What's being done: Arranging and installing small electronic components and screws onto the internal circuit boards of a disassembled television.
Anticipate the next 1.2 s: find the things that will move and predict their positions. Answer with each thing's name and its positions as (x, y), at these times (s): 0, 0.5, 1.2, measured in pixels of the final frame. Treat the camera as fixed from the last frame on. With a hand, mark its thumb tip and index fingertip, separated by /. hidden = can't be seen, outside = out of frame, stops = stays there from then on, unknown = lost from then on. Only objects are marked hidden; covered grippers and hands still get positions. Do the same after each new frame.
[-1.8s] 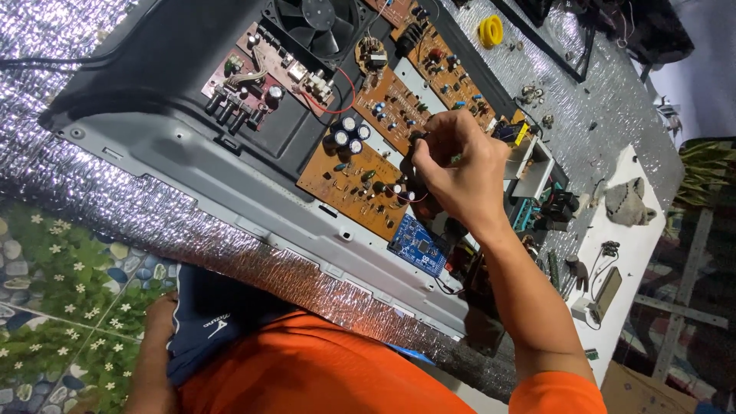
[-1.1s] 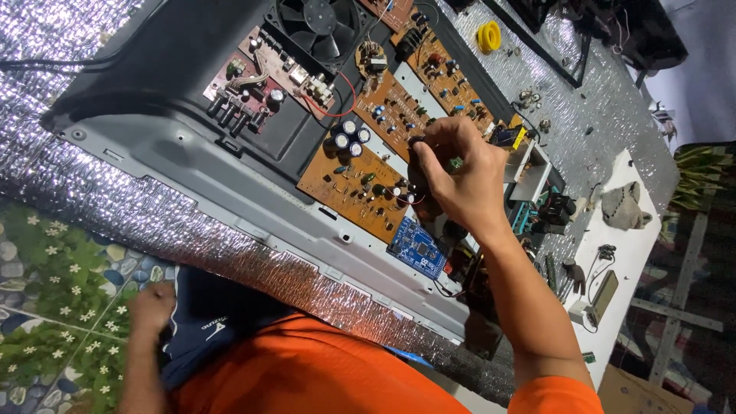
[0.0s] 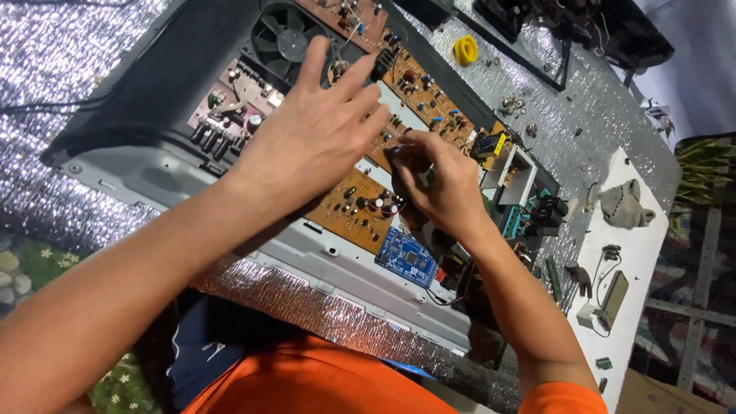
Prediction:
left hand: (343, 134)/(353, 112) (347, 145)/(335, 142) (348, 144)/(338, 147)
right hand: (402, 165)/(403, 136) (401, 160)/(405, 137) (401, 155)/(419, 131)

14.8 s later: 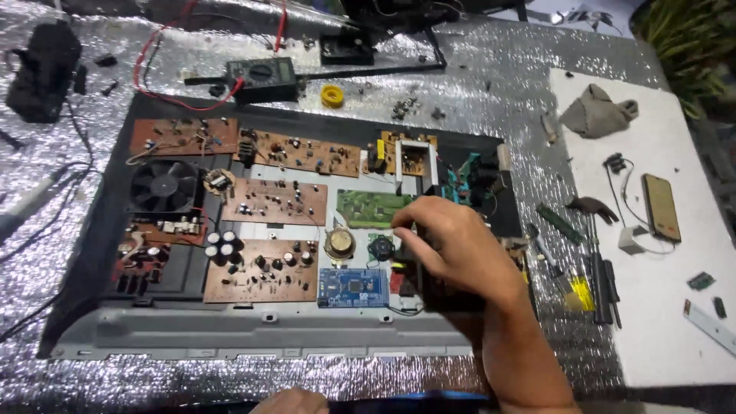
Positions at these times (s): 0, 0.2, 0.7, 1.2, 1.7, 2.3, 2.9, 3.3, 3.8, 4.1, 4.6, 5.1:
short thin wire: (391, 229) (389, 222) (389, 207) (393, 197) (384, 196) (373, 194) (373, 194) (375, 183) (331, 147) (299, 130) (312, 126) (294, 112)
left hand: (330, 411)/outside (322, 388)/(315, 409) (181, 399)/(190, 404) (155, 387)/(196, 399) (164, 392)/(190, 406) (172, 380)/(202, 404) (160, 372)/(199, 383) (164, 372)/(198, 383) (163, 370)/(195, 375) (162, 371)/(193, 374) (162, 372)/(191, 379) (166, 370)/(198, 382)
right hand: (401, 233)/(399, 224) (401, 228)/(397, 220) (400, 213)/(395, 202) (404, 205)/(397, 192) (392, 201)/(387, 191) (384, 200)/(377, 189) (385, 199)/(377, 189) (388, 189)/(380, 177) (346, 156)/(340, 148) (315, 143)/(310, 136) (328, 137)/(322, 131) (304, 118)/(301, 114)

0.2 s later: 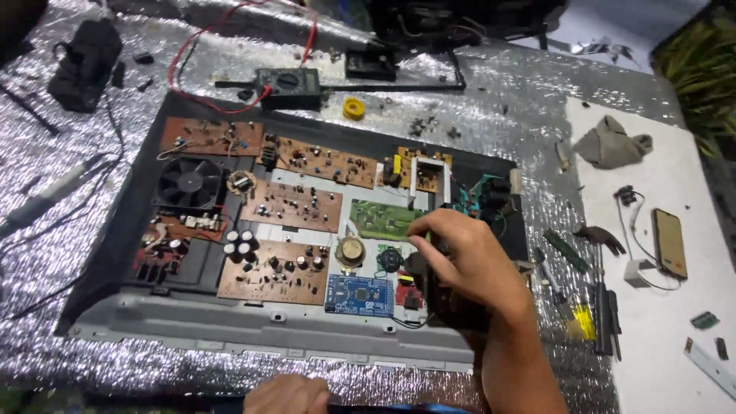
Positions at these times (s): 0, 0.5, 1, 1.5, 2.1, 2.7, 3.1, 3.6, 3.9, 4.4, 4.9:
short thin wire: (405, 236) (406, 221) (409, 211) (401, 209) (390, 207) (390, 207) (393, 197) (353, 161) (323, 142) (335, 138) (319, 124)
left hand: (328, 389)/(319, 409) (194, 389)/(203, 394) (171, 376)/(208, 390) (178, 381)/(202, 397) (188, 370)/(213, 396) (179, 363)/(213, 375) (183, 362)/(213, 375) (182, 361)/(210, 368) (181, 362)/(209, 366) (181, 363)/(207, 371) (185, 361)/(213, 375)
right hand: (416, 242)/(412, 234) (416, 227)/(411, 217) (420, 220)/(414, 207) (408, 215)/(404, 205) (400, 213)/(394, 202) (401, 213)/(394, 202) (405, 204)/(398, 192) (367, 169)/(361, 162) (338, 155)/(333, 149) (350, 149)/(345, 143) (329, 130)/(326, 127)

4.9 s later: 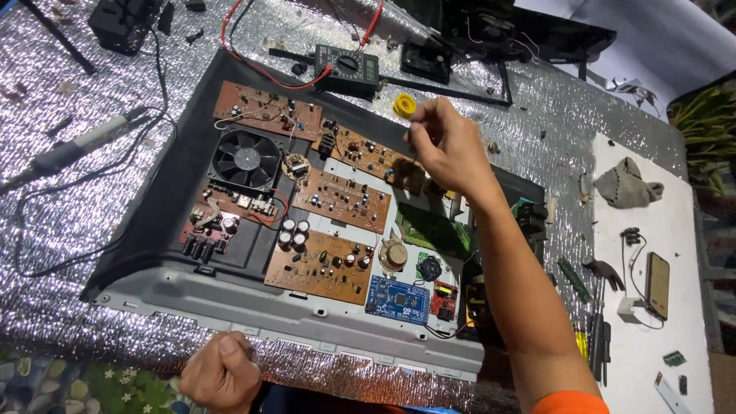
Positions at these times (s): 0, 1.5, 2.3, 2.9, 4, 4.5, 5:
short thin wire: (407, 120) (308, 111) (321, 122) (325, 127) (380, 137) (350, 165) (346, 177)
right hand: (415, 129)/(413, 124) (319, 114)/(321, 106) (333, 127)/(333, 121) (337, 133)/(336, 126) (392, 146)/(387, 144) (362, 169)/(358, 162) (358, 174)/(353, 169)

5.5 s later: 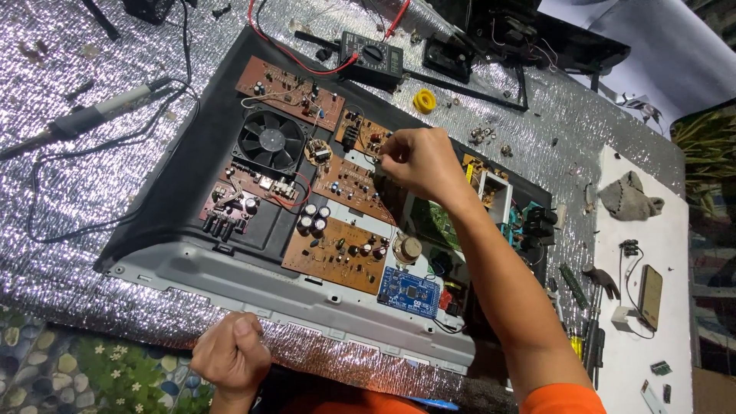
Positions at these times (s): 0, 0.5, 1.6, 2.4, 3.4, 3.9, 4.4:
short thin wire: (378, 160) (397, 145) (391, 323) (415, 331) hidden hidden hidden
left hand: (240, 317)/(261, 336) (238, 317)/(259, 333) (394, 336)/(404, 307) (401, 350)/(405, 345) (321, 359)/(332, 332) unknown
right hand: (389, 161)/(385, 156) (402, 158)/(402, 147) (403, 354)/(395, 339) (427, 328)/(425, 317) (494, 344)/(494, 335) (627, 391)/(631, 389) (570, 346)/(581, 344)

